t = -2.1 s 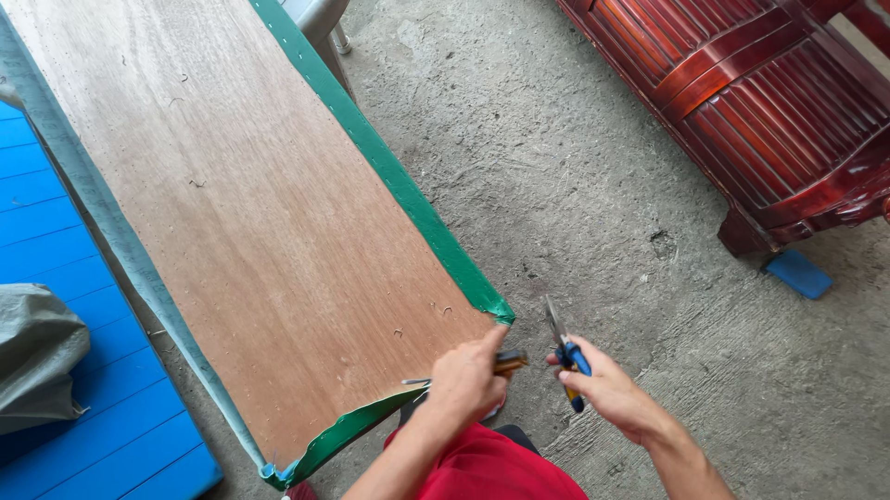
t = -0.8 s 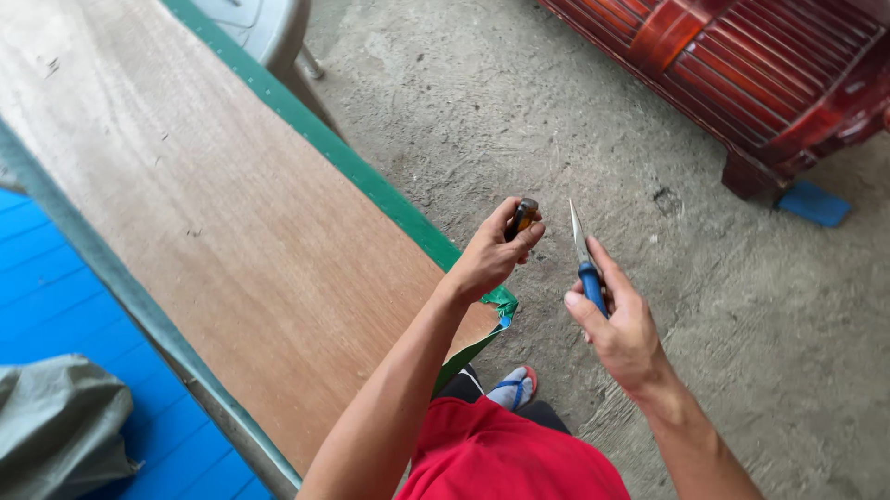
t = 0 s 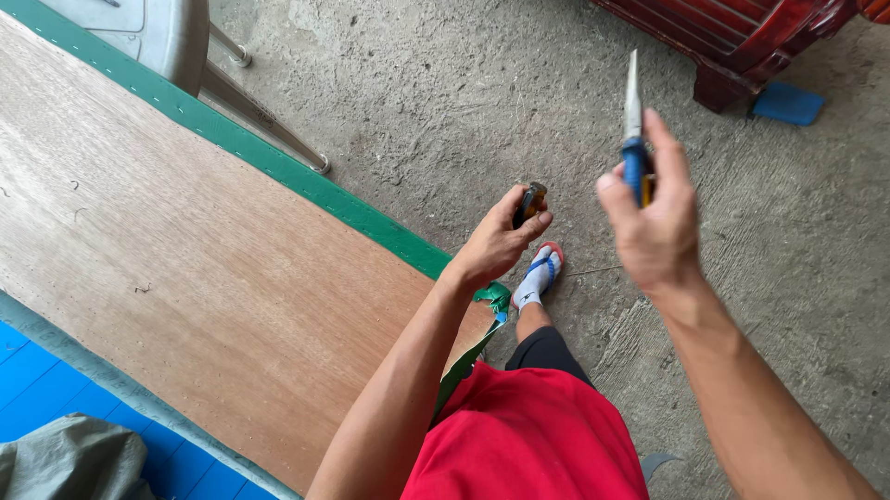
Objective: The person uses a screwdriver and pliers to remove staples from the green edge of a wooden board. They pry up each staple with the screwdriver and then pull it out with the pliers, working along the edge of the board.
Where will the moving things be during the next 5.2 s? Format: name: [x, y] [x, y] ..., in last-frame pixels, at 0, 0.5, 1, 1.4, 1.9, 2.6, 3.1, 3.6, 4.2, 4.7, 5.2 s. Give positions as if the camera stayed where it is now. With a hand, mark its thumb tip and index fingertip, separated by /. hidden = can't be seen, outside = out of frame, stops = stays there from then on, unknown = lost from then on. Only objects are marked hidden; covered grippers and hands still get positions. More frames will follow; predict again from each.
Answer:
screwdriver with amber and black handle: [523, 212] [517, 216] [514, 201] [505, 220] [500, 222] [528, 232] [524, 224] [514, 213] [490, 198] [421, 238] [392, 254]
blue and yellow long-nose pliers: [636, 149] [587, 197] [613, 279] [597, 271] [585, 271] [573, 228] [624, 167] [585, 263] [553, 307] [528, 296] [529, 302]
left hand: [547, 217]/[541, 213] [538, 217]/[528, 218] [536, 197]/[526, 206] [531, 217]/[518, 228] [526, 218]/[512, 229] [552, 234]/[542, 223] [545, 231]/[534, 223] [535, 213]/[521, 215] [512, 189]/[503, 200] [438, 219]/[434, 233] [403, 229]/[404, 244]
right hand: [597, 194]/[609, 142] [575, 222]/[582, 170] [600, 297]/[609, 262] [586, 293]/[594, 256] [575, 292]/[583, 251] [576, 248]/[572, 178] [591, 211]/[609, 149] [578, 283]/[576, 246] [573, 335]/[539, 314] [546, 300]/[523, 287] [555, 311]/[522, 305]

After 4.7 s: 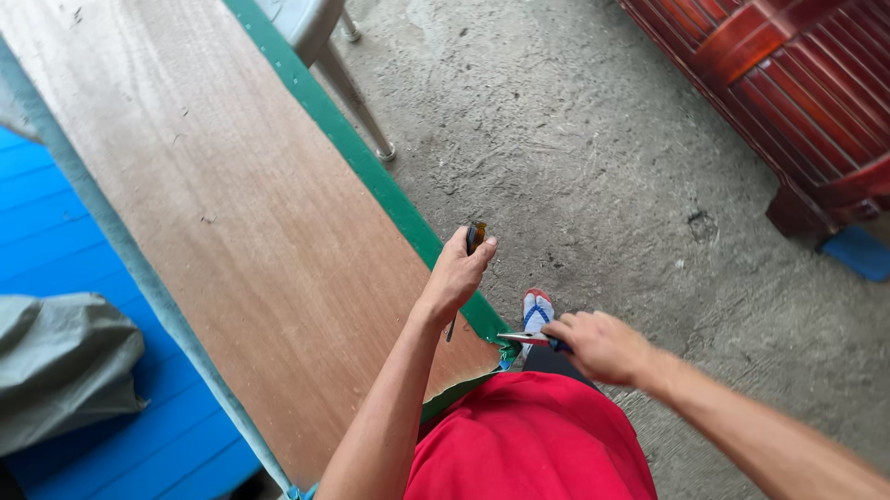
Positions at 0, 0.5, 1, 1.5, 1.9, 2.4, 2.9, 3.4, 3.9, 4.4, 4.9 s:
screwdriver with amber and black handle: [471, 250] [440, 255] [415, 275] [415, 290] [418, 295] [423, 300] [423, 300] [438, 321] [439, 326] [478, 408] [482, 397]
blue and yellow long-nose pliers: [548, 342] [549, 348] [543, 323] [541, 311] [550, 316] [532, 302] [545, 317] [539, 298] [549, 317] [535, 306] [532, 306]
left hand: [494, 239]/[485, 250] [460, 236]/[453, 250] [430, 257]/[432, 263] [428, 271]/[431, 282] [431, 277]/[433, 287] [433, 281]/[436, 293] [434, 278]/[438, 291] [446, 301]/[448, 305] [454, 307]/[459, 314] [489, 379]/[502, 394] [489, 373]/[503, 394]
right hand: [564, 352]/[547, 331] [572, 367]/[541, 348] [571, 335]/[560, 332] [563, 323]/[559, 315] [566, 330]/[547, 317] [552, 312]/[550, 308] [563, 329]/[542, 320] [561, 307]/[553, 306] [562, 329]/[550, 319] [565, 312]/[556, 309] [548, 321]/[546, 307]

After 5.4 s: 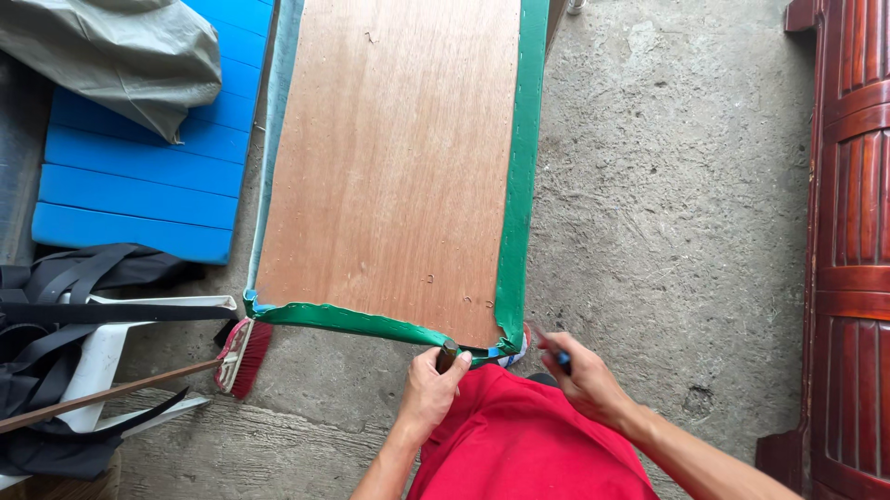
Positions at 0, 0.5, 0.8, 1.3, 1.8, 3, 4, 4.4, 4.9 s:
screwdriver with amber and black handle: [445, 360] [473, 329] [569, 332] [586, 310] [586, 303] [583, 302] [575, 299] [585, 295] [581, 301]
blue and yellow long-nose pliers: [558, 356] [602, 347] [647, 343] [643, 337] [641, 332] [673, 330] [664, 348] [737, 350] [661, 331]
left hand: [467, 353]/[456, 376] [494, 336]/[489, 322] [589, 337]/[580, 324] [610, 317]/[593, 307] [616, 310]/[596, 302] [621, 298]/[590, 302] [614, 291]/[580, 296] [613, 298]/[590, 296] [605, 308]/[586, 300]
right hand: [544, 356]/[543, 345] [589, 361]/[582, 327] [622, 360]/[653, 305] [613, 364]/[663, 306] [611, 359]/[657, 305] [640, 352]/[697, 314] [614, 357]/[686, 313] [652, 347]/[736, 311] [628, 360]/[678, 313]

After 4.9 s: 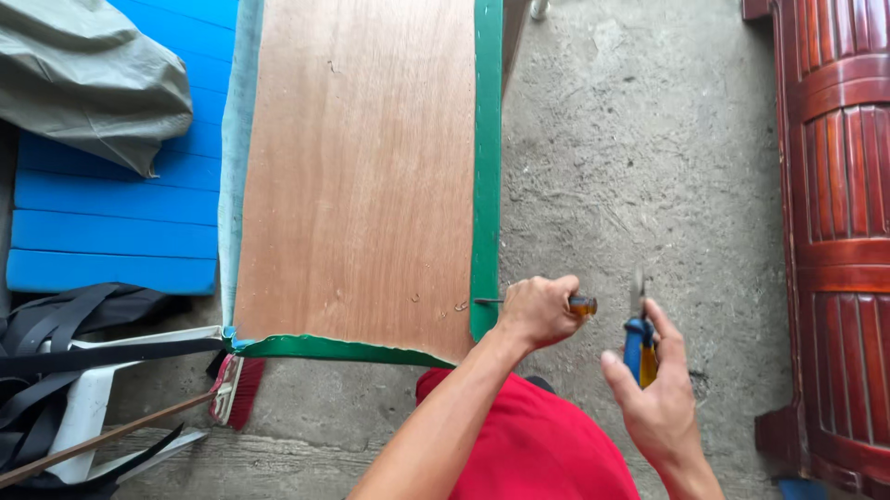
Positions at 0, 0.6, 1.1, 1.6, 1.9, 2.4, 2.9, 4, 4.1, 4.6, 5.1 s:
screwdriver with amber and black handle: [560, 306] [570, 309] [561, 300] [555, 309] [557, 308] [540, 298] [557, 297] [552, 291] [554, 290] [486, 235] [466, 275]
blue and yellow long-nose pliers: [638, 331] [663, 349] [748, 334] [614, 339] [602, 347] [655, 346] [642, 356] [652, 345] [646, 359] [535, 346] [568, 320]
left hand: [584, 310]/[565, 304] [593, 315]/[577, 308] [589, 304]/[572, 298] [581, 310]/[567, 307] [578, 307]/[568, 301] [550, 302]/[546, 299] [581, 300]/[569, 295] [558, 298]/[558, 295] [559, 297]/[558, 292] [520, 233]/[500, 235] [498, 263]/[472, 277]
right hand: [608, 363]/[653, 310] [634, 373]/[677, 334] [696, 350]/[777, 322] [601, 369]/[628, 300] [584, 369]/[614, 313] [629, 365]/[675, 330] [621, 372]/[648, 337] [638, 362]/[644, 327] [643, 380]/[627, 346] [550, 378]/[532, 326] [562, 335]/[541, 303]

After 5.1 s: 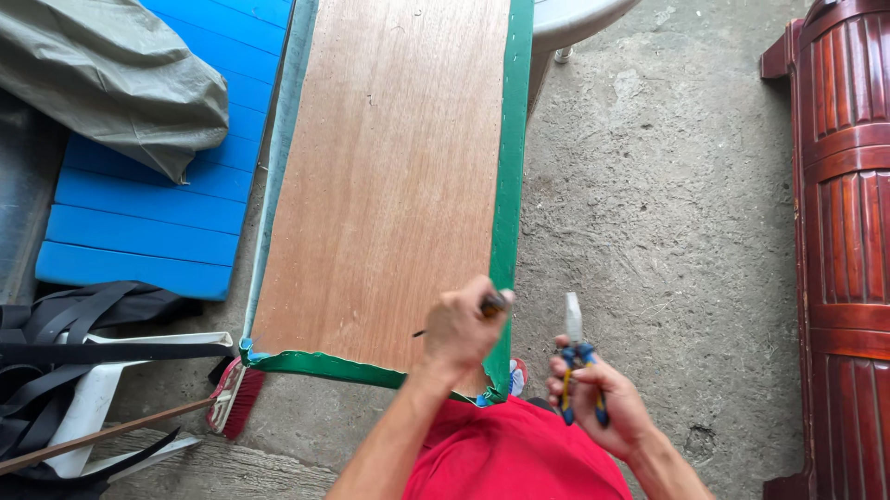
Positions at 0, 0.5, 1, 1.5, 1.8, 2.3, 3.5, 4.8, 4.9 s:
screwdriver with amber and black handle: [481, 308] [580, 347] [568, 334] [566, 330] [567, 325] [564, 325] [576, 317] [556, 323] [561, 317]
blue and yellow long-nose pliers: [578, 358] [638, 353] [606, 339] [606, 341] [733, 374] [625, 354] [634, 372] [595, 354] [624, 356]
left hand: [512, 298]/[487, 310] [612, 356]/[585, 348] [596, 343]/[579, 336] [592, 340]/[577, 333] [591, 331]/[573, 327] [590, 336]/[574, 328] [598, 324]/[587, 320] [576, 324]/[569, 321] [578, 322]/[569, 318]
right hand: [572, 374]/[552, 339] [620, 375]/[637, 332] [586, 369]/[618, 308] [585, 368]/[625, 305] [688, 370]/[817, 353] [594, 368]/[633, 300] [606, 393]/[652, 346] [592, 367]/[620, 326] [598, 365]/[638, 320]

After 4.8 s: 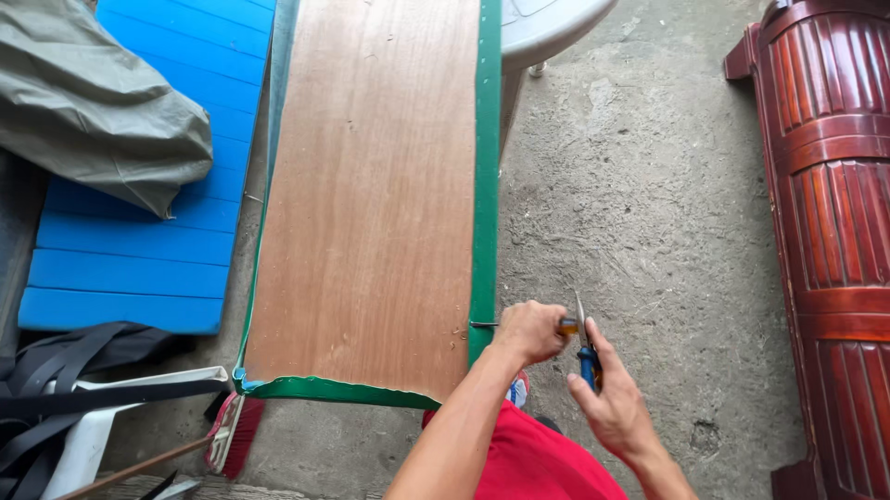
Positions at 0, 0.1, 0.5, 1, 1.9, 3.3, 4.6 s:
screwdriver with amber and black handle: [547, 325] [551, 318] [547, 318] [500, 332] [498, 390] [460, 383] [318, 348]
blue and yellow long-nose pliers: [587, 354] [615, 354] [631, 381] [553, 368] [527, 346] [534, 366] [407, 166]
left hand: [567, 324]/[559, 322] [568, 322]/[560, 319] [555, 323]/[556, 320] [524, 330]/[508, 321] [495, 383]/[487, 334] [480, 378]/[472, 357] [327, 339]/[318, 335]
right hand: [584, 368]/[609, 325] [590, 366]/[627, 317] [615, 395]/[645, 358] [557, 402]/[534, 371] [539, 363]/[524, 363] [545, 388]/[514, 361] [406, 185]/[419, 134]

